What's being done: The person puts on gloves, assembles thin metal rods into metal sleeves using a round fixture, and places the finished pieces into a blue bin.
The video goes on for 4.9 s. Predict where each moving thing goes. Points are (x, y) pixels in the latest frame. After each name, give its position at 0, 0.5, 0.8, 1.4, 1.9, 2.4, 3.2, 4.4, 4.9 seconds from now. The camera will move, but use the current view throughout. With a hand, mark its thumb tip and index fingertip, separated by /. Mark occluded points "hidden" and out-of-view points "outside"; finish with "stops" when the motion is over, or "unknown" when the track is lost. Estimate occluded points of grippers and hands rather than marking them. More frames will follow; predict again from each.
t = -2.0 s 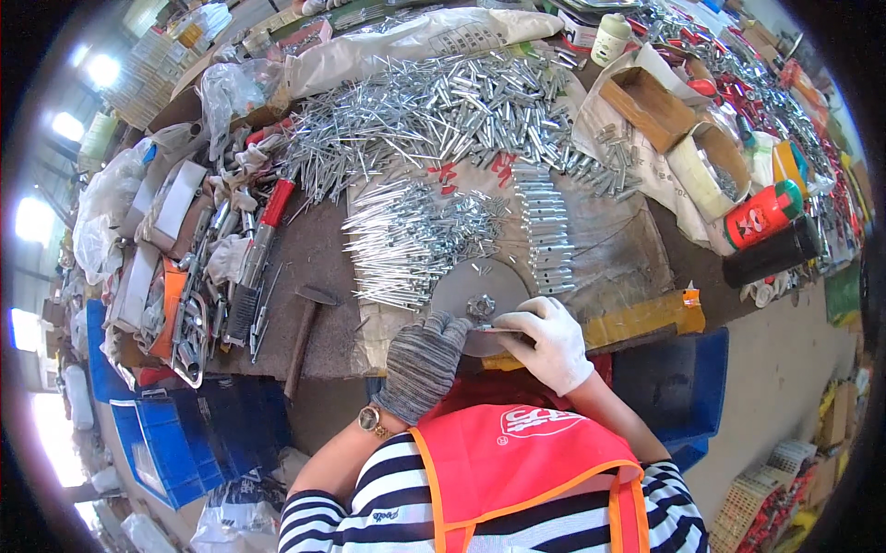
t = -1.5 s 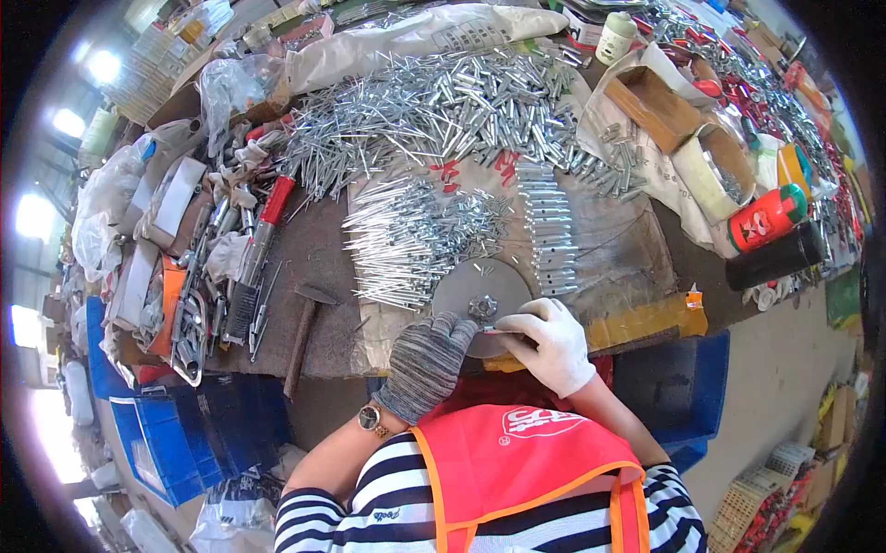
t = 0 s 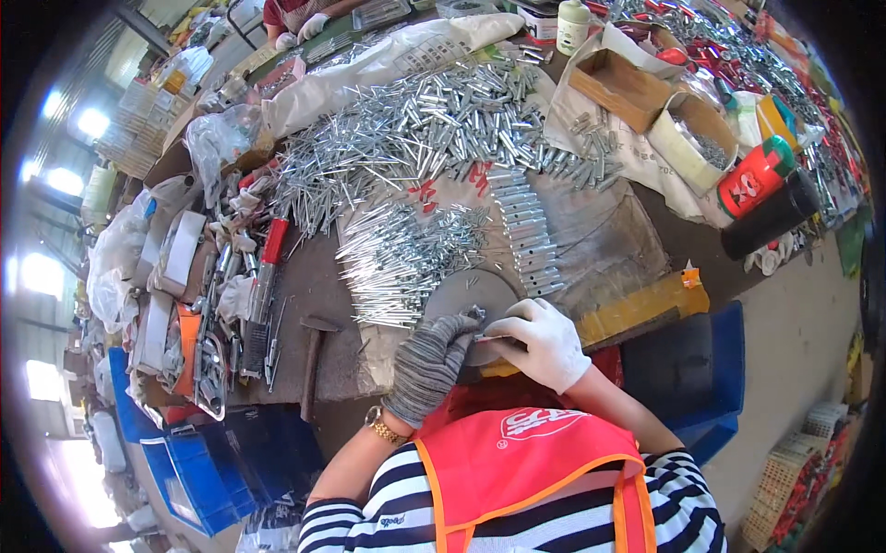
small wooden-handled hammer: (313, 359) (313, 359) (313, 359) (310, 370) (332, 356) (438, 368) (417, 358) hidden (323, 366)
thin metal rod: (476, 339) (477, 339) (480, 338) (446, 342) (447, 342) (441, 343) (448, 338) (719, 313) hidden
metal sleeve: (491, 337) (490, 338) (492, 338) (488, 339) (486, 337) (496, 336) (485, 337) (709, 336) hidden
left hand: (466, 335)/(471, 323) (471, 345)/(471, 336) (473, 343)/(472, 332) (350, 347)/(323, 326) (344, 356)/(327, 337) (425, 378)/(451, 338) (407, 376)/(429, 333) (366, 316)/(362, 309) (374, 341)/(370, 331)
right hand: (497, 346)/(493, 334) (500, 346)/(493, 334) (500, 345)/(494, 333) (499, 346)/(489, 335) (495, 344)/(485, 332) (496, 343)/(486, 320) (496, 345)/(485, 331) (700, 342)/(709, 337) (630, 400)/(633, 400)

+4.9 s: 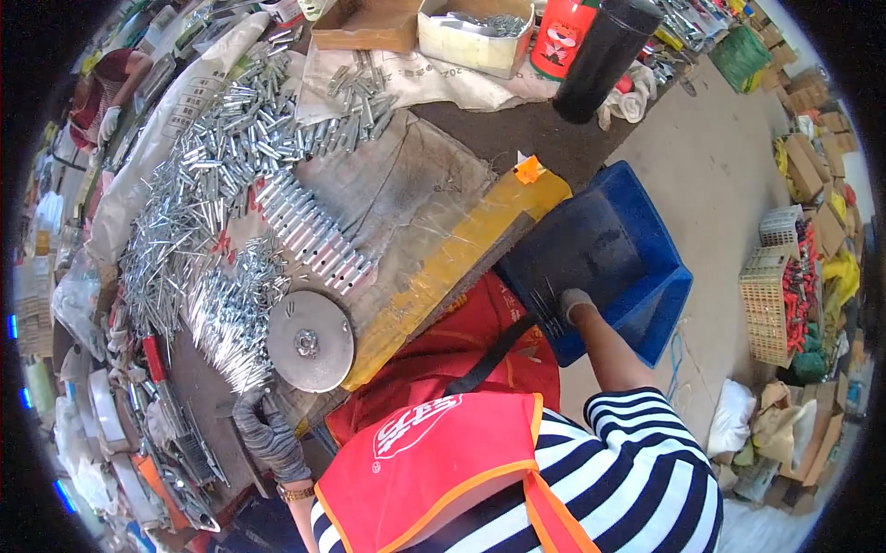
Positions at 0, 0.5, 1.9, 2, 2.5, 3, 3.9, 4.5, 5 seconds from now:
small wooden-handled hammer: (253, 459) (253, 459) (253, 459) (253, 459) (253, 459) (253, 459) (253, 459) (253, 459) (243, 441)
thin metal rod: hidden hidden (311, 369) (319, 366) (331, 363) (331, 362) (333, 360) (320, 369) (309, 377)
left hand: (265, 400)/(255, 394) (270, 396)/(260, 394) (308, 387)/(299, 376) (316, 385)/(309, 373) (327, 379)/(321, 369) (308, 340)/(298, 323) (324, 370)/(317, 362) (335, 369)/(329, 351) (253, 423)/(227, 419)
right hand: (560, 306)/(564, 304) (572, 285)/(574, 282) (364, 350)/(347, 344) (366, 349)/(347, 343) (360, 351)/(345, 344) (360, 351)/(348, 344) (353, 356)/(345, 348) (357, 355)/(345, 347) (359, 355)/(338, 353)

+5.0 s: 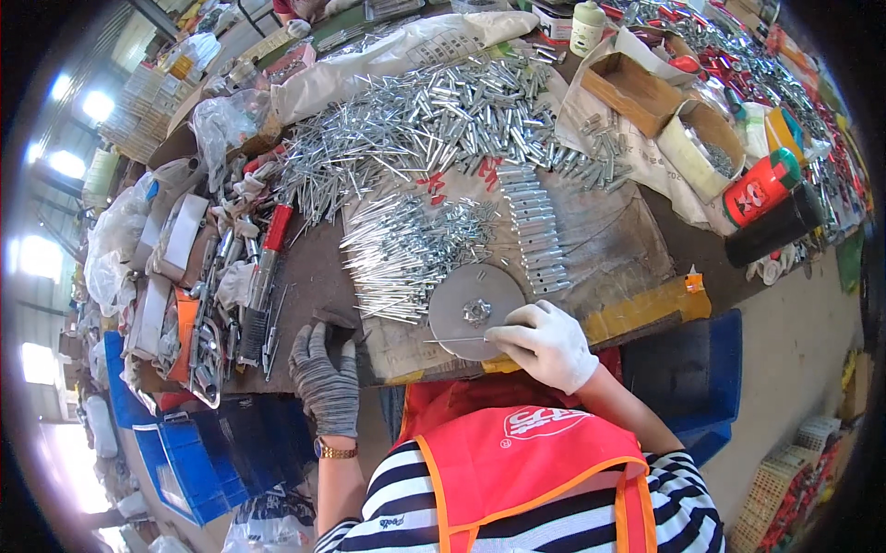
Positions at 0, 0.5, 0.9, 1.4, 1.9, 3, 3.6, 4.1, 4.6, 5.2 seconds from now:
small wooden-handled hammer: (327, 354) (373, 361) (453, 358) (453, 368) (457, 359) (306, 365) (310, 357) stops
thin metal rod: (453, 340) (455, 340) (450, 338) (443, 340) (449, 337) (458, 336) (708, 329) hidden hidden hidden
metal sleeve: (494, 339) (499, 337) (509, 336) (510, 335) (508, 335) (495, 337) (697, 351) hidden hidden hidden
left hand: (348, 345)/(327, 325) (379, 352)/(367, 335) (455, 368)/(467, 332) (456, 368)/(467, 318) (457, 365)/(476, 315) (353, 335)/(347, 315) (382, 321)/(379, 310) (381, 327)/(378, 316) (388, 329)/(382, 321) (400, 328)/(392, 320)
right hand: (507, 347)/(496, 336) (504, 345)/(496, 330) (504, 343)/(497, 317) (505, 344)/(496, 316) (504, 343)/(498, 315) (495, 344)/(497, 335) (692, 352)/(698, 352) (632, 407)/(635, 407) (687, 315)/(694, 306) (540, 252)/(542, 232)

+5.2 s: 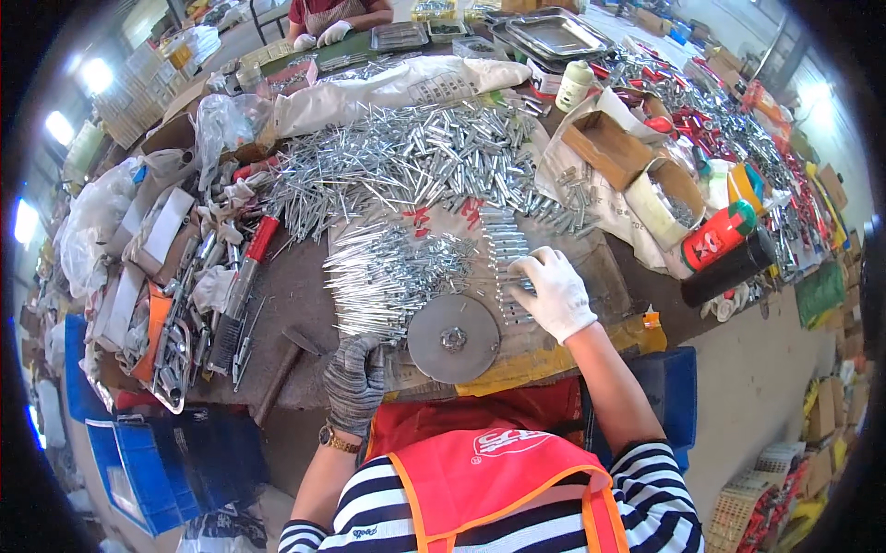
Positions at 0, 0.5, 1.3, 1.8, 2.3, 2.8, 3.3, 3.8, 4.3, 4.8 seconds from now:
thin metal rod: hidden (407, 347) (445, 361) (448, 361) (451, 360) (454, 362) (460, 361) (445, 360) (429, 360) (428, 361)
metal sleeve: hidden (493, 315) (471, 361) stops
left hand: (378, 349)/(372, 341) (393, 357)/(392, 346) (430, 374)/(435, 359) (433, 371)/(437, 361) (445, 364)/(446, 353) (466, 309)/(460, 298) (455, 364)/(458, 352) (456, 366)/(458, 354) (357, 359)/(336, 325) (300, 354)/(294, 336)
right hand: (514, 289)/(517, 270) (502, 322)/(502, 304) (474, 368)/(472, 356) stops

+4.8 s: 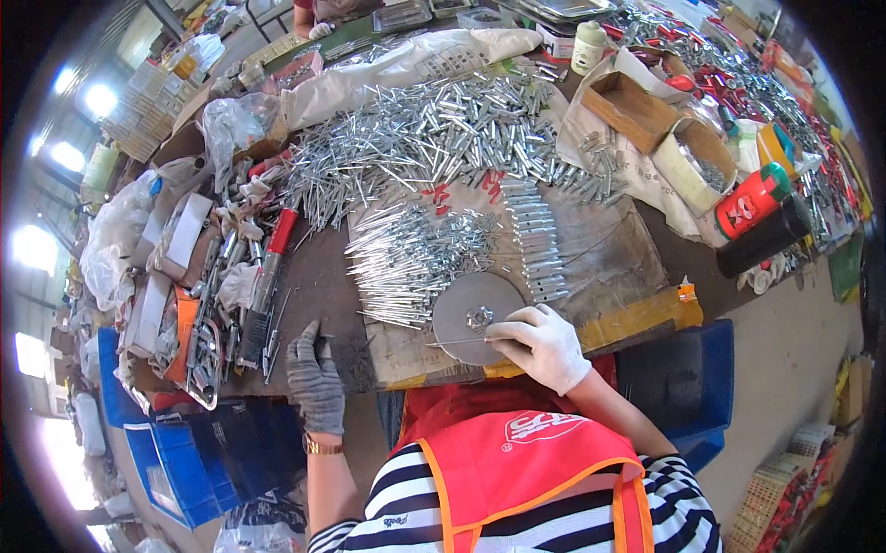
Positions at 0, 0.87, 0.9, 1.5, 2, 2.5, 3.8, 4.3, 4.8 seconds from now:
small wooden-handled hammer: (313, 365) (460, 357) (460, 357) (321, 377) (319, 362) stops
thin metal rod: (454, 341) (449, 338) (449, 337) (462, 336) (593, 373) (651, 387) hidden hidden hidden
metal sleeve: (496, 339) (507, 336) (506, 335) (496, 334) (599, 385) (644, 406) hidden hidden hidden
left hand: (326, 342)/(318, 324) (467, 360)/(469, 338) (460, 357)/(460, 335) (359, 339)/(356, 326) (404, 336)/(405, 326) (389, 342)/(391, 334) (413, 345)/(409, 337) (416, 346)/(413, 337) (463, 346)/(466, 335)
right hand: (502, 345)/(494, 333) (505, 346)/(492, 323) (504, 346)/(492, 325) (494, 340)/(495, 329) (635, 321)/(645, 312) (646, 399)/(655, 400) (557, 252)/(553, 230) (546, 243)/(546, 228) (506, 347)/(501, 335)

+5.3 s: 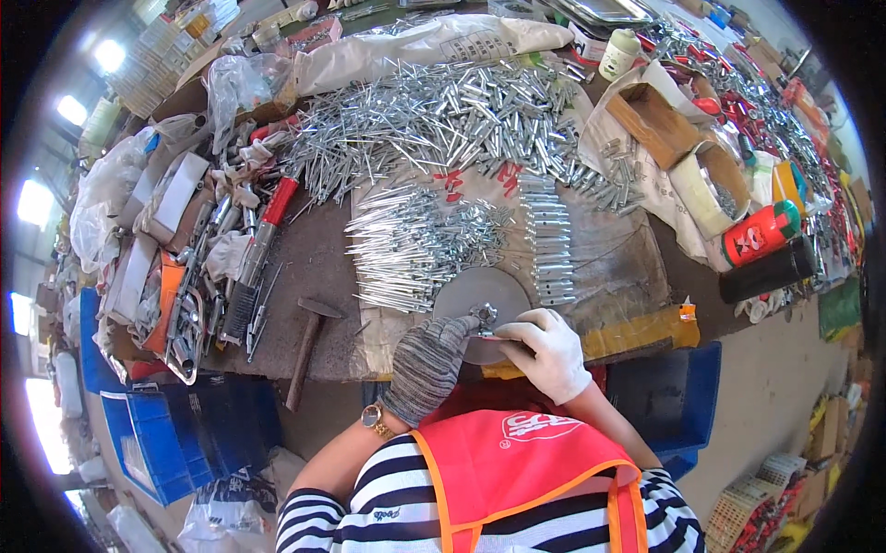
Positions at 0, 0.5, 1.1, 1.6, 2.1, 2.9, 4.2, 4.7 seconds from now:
thin metal rod: (475, 336) (472, 337) (475, 337) (478, 339) (453, 340) (451, 338) (457, 337) hidden
handful of small rivets: hidden hidden hidden (475, 240) (486, 231) (489, 246) (484, 298) (482, 295)
left hand: (466, 340)/(475, 325) (464, 344)/(464, 332) (464, 347)/(462, 336) (473, 344)/(472, 332) (489, 254)/(489, 215) (485, 257)/(491, 233) (464, 309)/(492, 283) (461, 307)/(472, 270)

